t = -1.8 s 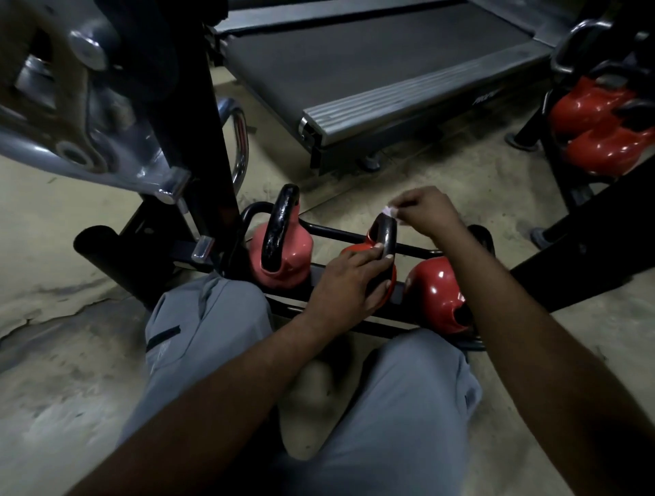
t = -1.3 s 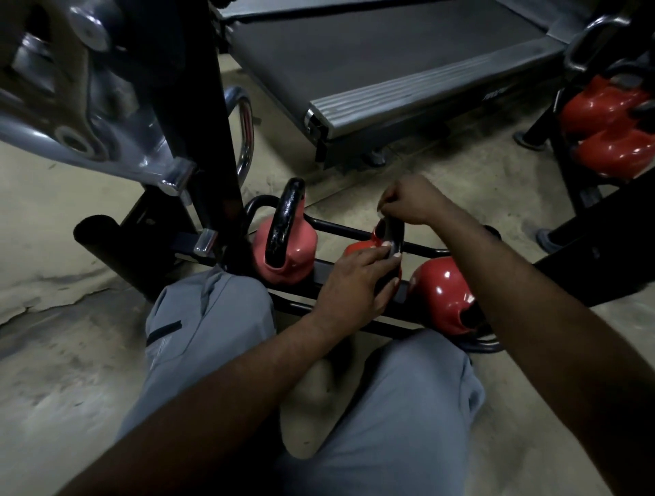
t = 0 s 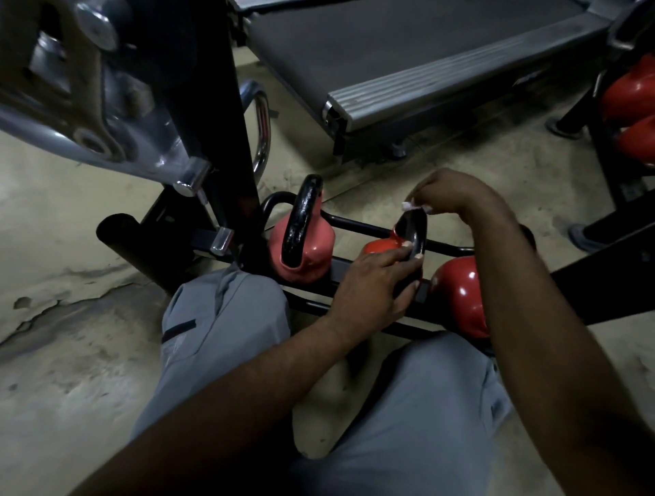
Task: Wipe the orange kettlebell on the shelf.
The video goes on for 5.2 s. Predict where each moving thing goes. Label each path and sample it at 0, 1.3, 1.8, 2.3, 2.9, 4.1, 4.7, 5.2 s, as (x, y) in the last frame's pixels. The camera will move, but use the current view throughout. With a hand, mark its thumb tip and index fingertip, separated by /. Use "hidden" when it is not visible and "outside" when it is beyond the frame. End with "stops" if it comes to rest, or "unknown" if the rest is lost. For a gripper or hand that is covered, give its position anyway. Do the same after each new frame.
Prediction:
small white wipe: (410, 206) (430, 219) hidden hidden (399, 237) (433, 231) (430, 261) (426, 265)
left hand: (415, 284)/(418, 255) (416, 285)/(418, 257) (403, 310)/(419, 284) (394, 312)/(418, 282) (396, 312)/(419, 283) (403, 304)/(420, 280) (399, 251)/(411, 237) (432, 229)/(435, 212)
right hand: (404, 205)/(406, 206) (422, 233)/(428, 224) (399, 222)/(397, 220) (395, 228)/(394, 223) (399, 234)/(398, 234) (425, 239)/(418, 235) (425, 271)/(428, 262) (418, 277)/(411, 262)

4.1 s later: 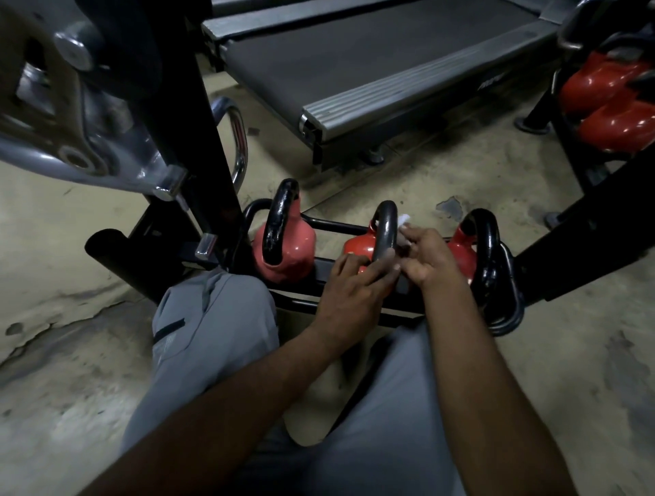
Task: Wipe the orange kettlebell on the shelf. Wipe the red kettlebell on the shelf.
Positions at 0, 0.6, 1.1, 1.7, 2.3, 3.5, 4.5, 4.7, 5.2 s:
small white wipe: (403, 221) (401, 248) (398, 253) (396, 268) (399, 272) hidden (392, 296) (458, 286) (493, 287)
left hand: (379, 290)/(393, 266) (371, 240)/(380, 226) (401, 218)/(403, 204) (400, 218)/(401, 204) (398, 218)/(396, 202) (395, 216)/(396, 205) (395, 213)/(401, 207) (443, 226)/(449, 214) (494, 239)/(492, 220)
right hand: (397, 229)/(389, 226) (398, 258)/(399, 249) (392, 265)/(384, 250) (392, 275)/(383, 266) (396, 270)/(390, 266) (346, 284)/(350, 279) (388, 289)/(388, 292) (456, 289)/(462, 275) (498, 302)/(489, 285)

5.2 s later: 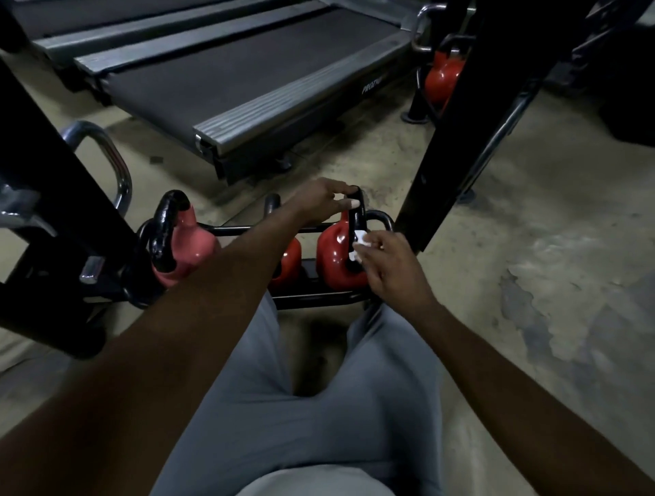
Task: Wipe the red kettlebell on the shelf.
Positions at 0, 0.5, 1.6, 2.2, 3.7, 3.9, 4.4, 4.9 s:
small white wipe: (359, 243) hidden (373, 223) (341, 226) (340, 193) (358, 193) (338, 193) (345, 188)
left hand: (356, 205)/(355, 191) (356, 206)/(354, 192) (352, 212)/(345, 184) (359, 310)/(368, 267) (358, 279)/(365, 244) (351, 255)/(359, 230) (354, 248)/(361, 219) (351, 256)/(358, 218)
right hand: (364, 254)/(357, 243) (347, 271)/(343, 262) (372, 228)/(375, 220) (340, 221)/(344, 213) (341, 194)/(353, 188) (356, 192)/(359, 193) (335, 195)/(343, 190) (337, 193)/(336, 187)

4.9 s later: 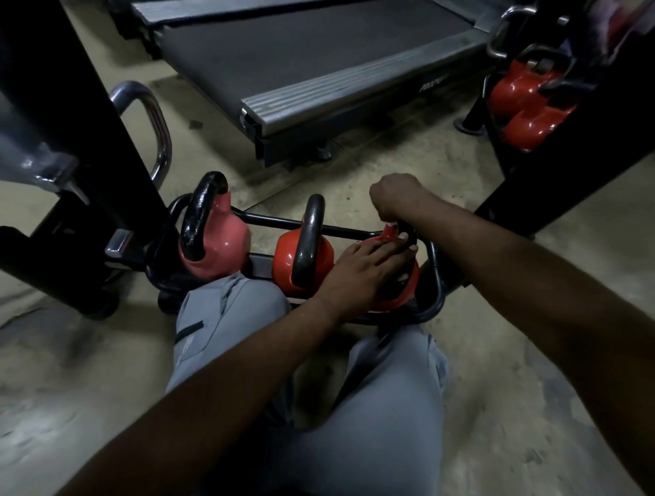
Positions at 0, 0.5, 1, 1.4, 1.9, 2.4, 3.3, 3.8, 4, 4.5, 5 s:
small white wipe: (397, 203) (406, 199) (416, 212) (393, 220) (391, 221) (393, 228) (421, 243) (417, 272) (418, 276) (410, 288) (410, 295)
left hand: (394, 285)/(409, 244) (390, 285)/(409, 244) (403, 274)/(409, 245) (404, 274)/(409, 245) (406, 276)/(411, 247) (405, 275)/(411, 246) (418, 216)/(413, 207) (419, 219)/(415, 204) (420, 220)/(414, 205) (419, 220)/(410, 206) (419, 219)/(408, 204)
right hand: (386, 206)/(385, 199) (405, 196)/(404, 195) (416, 215)/(410, 210) (410, 225)/(394, 225) (420, 213)/(393, 222) (413, 227)/(397, 228) (419, 239)/(403, 245) (415, 270)/(411, 278) (408, 285)/(405, 287) (408, 285)/(400, 285) (407, 293)/(404, 291)

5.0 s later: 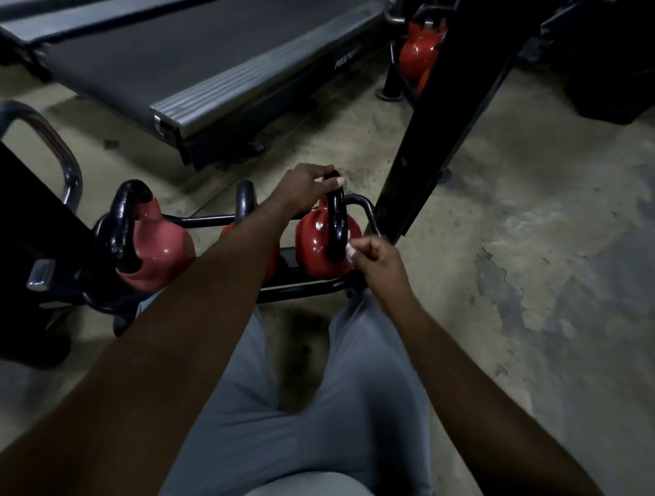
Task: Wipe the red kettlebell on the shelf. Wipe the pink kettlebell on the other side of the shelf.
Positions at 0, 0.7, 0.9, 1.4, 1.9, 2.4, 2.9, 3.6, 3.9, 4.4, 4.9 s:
small white wipe: (350, 252) (346, 245) (344, 243) (341, 238) (348, 253) (463, 206) hidden hidden outside outside outside
left hand: (343, 181)/(333, 170) (343, 183)/(332, 171) (344, 182)/(332, 171) (342, 180)/(332, 172) (338, 183)/(344, 180) (385, 193)/(385, 206) unknown
right hand: (348, 251)/(344, 249) (310, 256)/(320, 242) (315, 264)/(317, 256) (348, 247)/(343, 233) (350, 266)/(342, 248) (466, 203)/(464, 186) unknown

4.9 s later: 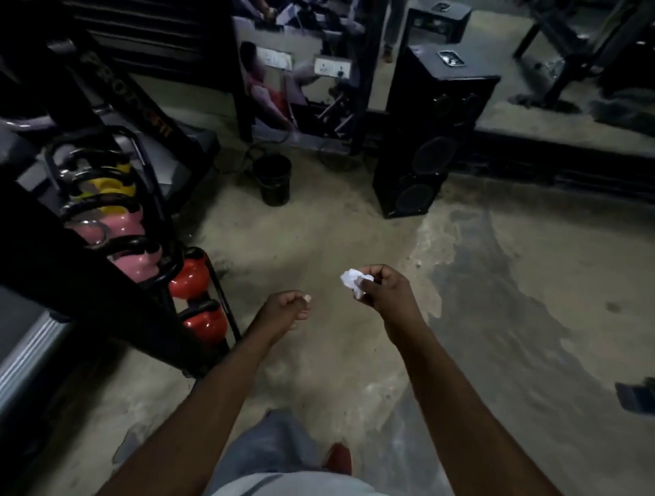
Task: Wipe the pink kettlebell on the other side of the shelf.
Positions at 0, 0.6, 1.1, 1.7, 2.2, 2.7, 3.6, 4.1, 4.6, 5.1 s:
small white wipe: (355, 281) (235, 167) (153, 170) (126, 219) (118, 228) (118, 235) (149, 232) (124, 230) (96, 232) (121, 240)
left hand: (306, 297)/(311, 300) (226, 197)/(232, 198) (150, 188)/(151, 182) (79, 228)/(43, 235) (90, 242)/(82, 252) (85, 237)/(68, 245) (90, 238)/(75, 248) (92, 238)/(76, 247) (161, 224)/(137, 227) (174, 223)/(156, 224)
right hand: (358, 284)/(359, 281) (236, 165)/(238, 160) (155, 171)/(149, 165) (128, 217)/(122, 213) (135, 228)/(118, 233) (138, 233)/(138, 240) (155, 230)/(155, 236) (136, 223)/(124, 229) (109, 226)/(85, 230) (115, 226)/(123, 244)

